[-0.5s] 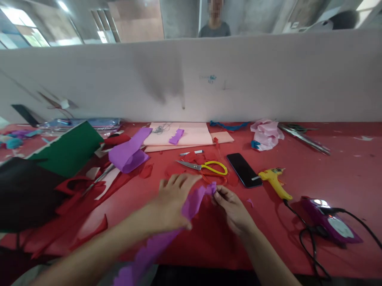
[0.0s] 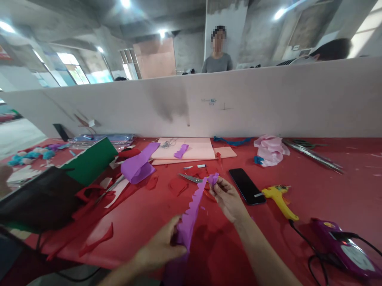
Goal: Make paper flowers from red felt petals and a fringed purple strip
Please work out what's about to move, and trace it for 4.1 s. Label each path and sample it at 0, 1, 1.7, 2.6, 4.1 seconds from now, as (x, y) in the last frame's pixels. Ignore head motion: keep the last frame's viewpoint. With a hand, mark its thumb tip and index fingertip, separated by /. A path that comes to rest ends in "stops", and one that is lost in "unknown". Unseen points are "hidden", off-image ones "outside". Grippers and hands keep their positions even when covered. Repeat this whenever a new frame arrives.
long fringed purple strip: (187, 226) (164, 185) (164, 185) (163, 186) (161, 199)
left hand: (180, 246)/(187, 213) (191, 202)/(192, 202) (190, 196)/(192, 200) (194, 198)/(195, 197) (185, 198)/(187, 200)
right hand: (213, 185)/(213, 182) (201, 201)/(197, 200) (199, 201)/(201, 197) (197, 202)/(197, 200) (195, 204)/(196, 205)

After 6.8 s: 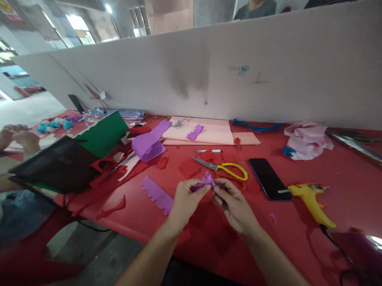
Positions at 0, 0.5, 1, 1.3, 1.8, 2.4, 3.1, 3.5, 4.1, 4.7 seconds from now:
long fringed purple strip: (167, 203) (170, 207) (173, 207) (174, 207) (172, 203) (174, 204) (193, 219) (194, 221) (210, 219) (205, 225)
left hand: (209, 186)/(212, 188) (208, 186)/(212, 190) (211, 188)/(217, 195) (211, 189)/(216, 194) (211, 185)/(211, 193) (214, 189)/(216, 189) (213, 197)/(213, 196) (215, 199)/(214, 196) (223, 194)/(221, 191) (216, 190)/(214, 190)
right hand: (215, 188)/(215, 183) (215, 188)/(215, 182) (218, 189)/(214, 183) (219, 194)/(214, 184) (216, 200)/(210, 185) (218, 193)/(214, 184) (218, 192)/(215, 189) (218, 192)/(215, 189) (223, 194)/(220, 189) (220, 198)/(215, 193)

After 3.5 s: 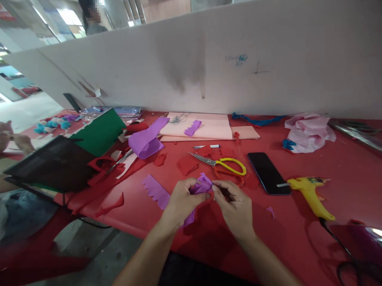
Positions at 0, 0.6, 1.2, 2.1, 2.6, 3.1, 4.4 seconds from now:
long fringed purple strip: (190, 218) (206, 215) (201, 221) (192, 220) (191, 214) (199, 213) (204, 209)
left hand: (212, 194)/(210, 192) (219, 190)/(217, 186) (212, 186)/(210, 186) (207, 188)/(209, 188) (204, 180)/(206, 182) (209, 187)/(203, 174) (212, 185)/(199, 173)

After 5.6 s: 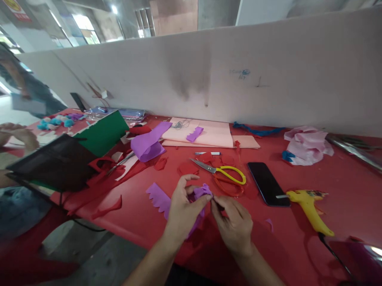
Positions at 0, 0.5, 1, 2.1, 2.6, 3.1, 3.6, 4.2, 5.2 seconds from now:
long fringed purple strip: (197, 222) (191, 223) (191, 225) (168, 230) (165, 232) (181, 249) (183, 253) (181, 254) (178, 246)
left hand: (210, 195)/(198, 178) (208, 198)/(195, 174) (207, 196)/(196, 173) (206, 215)/(209, 186) (207, 198)/(210, 202) (202, 202)/(201, 187) (209, 205)/(207, 200) (206, 200)/(206, 197) (204, 195)/(203, 195)
right hand: (214, 202)/(211, 202) (212, 203)/(211, 206) (210, 202)/(207, 202) (213, 203)/(213, 204) (207, 211)/(207, 210) (210, 205)/(210, 205) (210, 201)/(211, 204) (210, 201)/(206, 198) (208, 201)/(207, 204)

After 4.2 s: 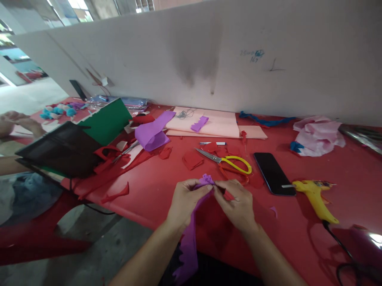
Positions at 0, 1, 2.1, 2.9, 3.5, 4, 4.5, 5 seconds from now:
long fringed purple strip: (189, 235) (186, 228) (186, 230) (187, 235) (193, 236) (201, 235) (202, 233) (198, 230)
right hand: (216, 188)/(213, 185) (214, 188)/(213, 191) (211, 188)/(209, 190) (211, 192)/(210, 191) (214, 191)/(213, 193) (217, 184)/(215, 181) (219, 180)/(217, 174) (216, 182)/(212, 178)

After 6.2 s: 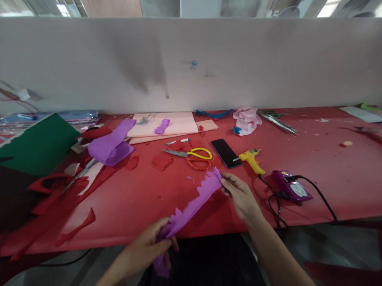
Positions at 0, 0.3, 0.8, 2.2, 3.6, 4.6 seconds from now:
long fringed purple strip: (184, 216) (167, 219) (162, 197) (154, 199) (159, 199) (160, 201)
yellow hot glue gun: (251, 160) (251, 160) (251, 160) (251, 160) (251, 160) (267, 155)
left hand: (173, 242)/(179, 225) (138, 244)/(144, 228) unknown
right hand: (220, 180)/(220, 176) (217, 181)/(218, 178) (211, 191)/(207, 187) (208, 182)/(206, 181) (216, 186)/(213, 183) (261, 163)/(264, 161)

